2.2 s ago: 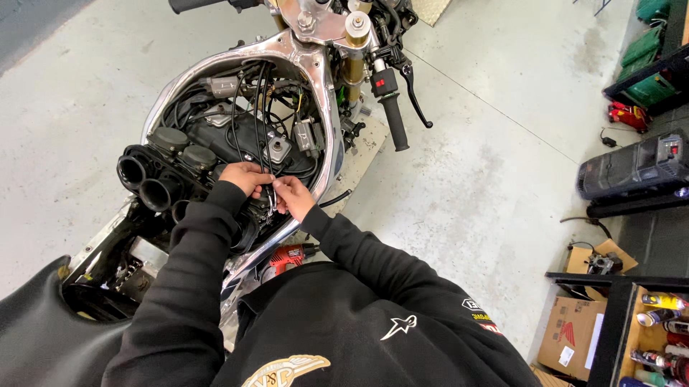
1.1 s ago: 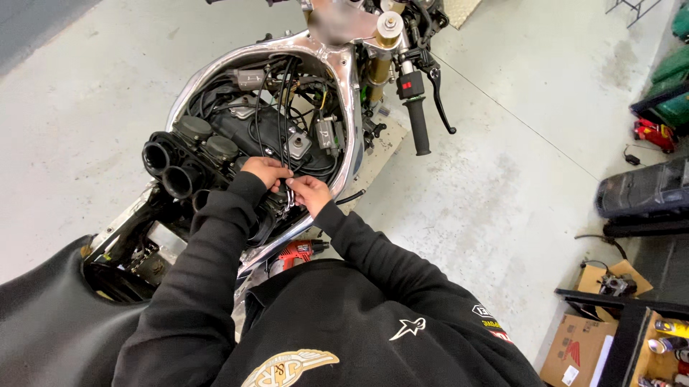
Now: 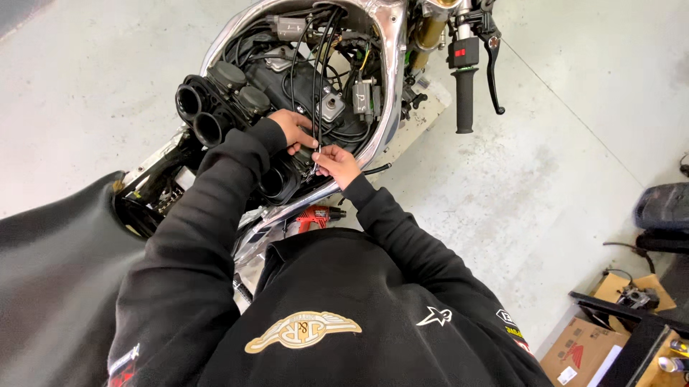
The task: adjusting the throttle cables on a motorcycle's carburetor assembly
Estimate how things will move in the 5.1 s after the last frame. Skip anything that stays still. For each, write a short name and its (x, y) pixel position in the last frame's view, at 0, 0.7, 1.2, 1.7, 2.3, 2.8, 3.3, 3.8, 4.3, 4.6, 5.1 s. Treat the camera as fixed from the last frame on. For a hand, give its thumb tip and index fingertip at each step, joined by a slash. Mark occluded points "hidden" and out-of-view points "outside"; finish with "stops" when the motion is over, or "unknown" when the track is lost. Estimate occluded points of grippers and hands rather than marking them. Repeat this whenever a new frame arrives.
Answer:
black throttle cables with metal ends: (318, 133) (317, 130) (317, 129) (330, 144) (314, 122) (313, 123) (311, 134) (306, 142) (304, 138) (308, 133) (309, 130)
left hand: (317, 147)/(312, 128) (321, 138)/(316, 131) (318, 136)/(313, 128) (327, 136)/(312, 143) (317, 131)/(313, 137) (322, 147)/(320, 149) (326, 160)/(323, 163) (307, 155)/(302, 159) (303, 158)/(297, 170) (305, 155)/(300, 157) (308, 154)/(300, 163)
right hand: (314, 155)/(318, 154) (315, 152)/(317, 155) (322, 148)/(321, 154) (317, 149)/(320, 152) (317, 142)/(324, 150) (318, 127)/(319, 139) (316, 138)/(310, 137) (306, 144)/(310, 143) (305, 143)/(308, 146) (308, 140)/(304, 141) (307, 137)/(311, 142)

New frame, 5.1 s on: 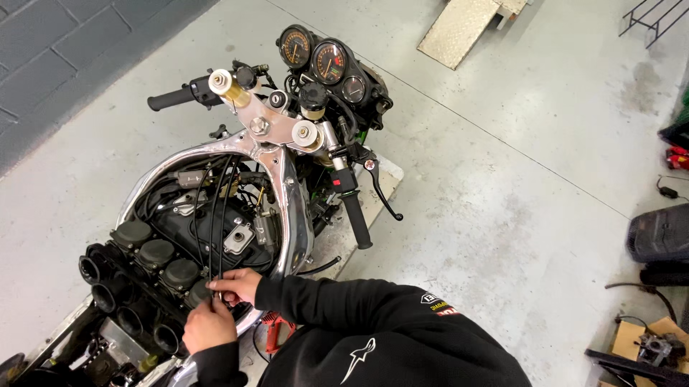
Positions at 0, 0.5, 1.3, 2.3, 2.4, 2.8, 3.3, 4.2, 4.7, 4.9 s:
black throttle cables with metal ends: (215, 274) (215, 275) (216, 276) (220, 281) (222, 281) (231, 272) (213, 274) stops
left hand: (218, 298)/(214, 305) (233, 299)/(220, 307) (247, 308)/(239, 302) (245, 309)/(231, 298) (243, 308)/(204, 300) (246, 303)/(234, 298) (235, 309)/(222, 297) (251, 307)/(216, 295) (251, 312)/(227, 300) (254, 311)/(233, 297)
right hand: (209, 286)/(214, 289) (210, 285)/(209, 288) (208, 287)/(214, 291) (213, 288)/(213, 291) (217, 284)/(214, 287) (222, 287)/(225, 287) (221, 271)/(218, 273) (218, 274)/(216, 275) (212, 277)/(211, 280) (213, 277)/(213, 278)

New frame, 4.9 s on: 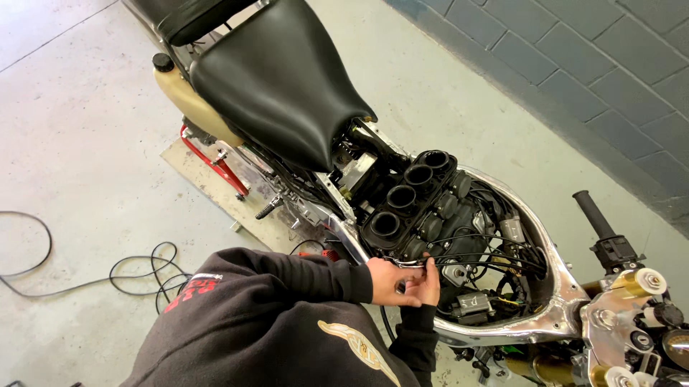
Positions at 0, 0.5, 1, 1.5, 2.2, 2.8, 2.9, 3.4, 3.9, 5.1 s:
black throttle cables with metal ends: (437, 258) (438, 257) (436, 258) (437, 259) (433, 262) (432, 262) (435, 262) (424, 259) (422, 260) (440, 272)
left hand: (418, 307)/(420, 278) (417, 304)/(422, 271) (416, 302)/(424, 260) (414, 299)/(420, 267) (404, 301)/(418, 270) (413, 283)/(421, 261) (409, 272)/(416, 256) (404, 265)/(400, 256) (408, 267)/(401, 257) (418, 268)/(409, 268)
right hand: (433, 256)/(427, 252) (431, 257)/(425, 253) (431, 258)/(425, 260) (429, 257)/(423, 255) (425, 258)/(414, 262) (434, 263)/(426, 263) (434, 261)/(424, 262) (419, 260)/(419, 259) (416, 259)/(415, 255) (435, 267)/(427, 273)

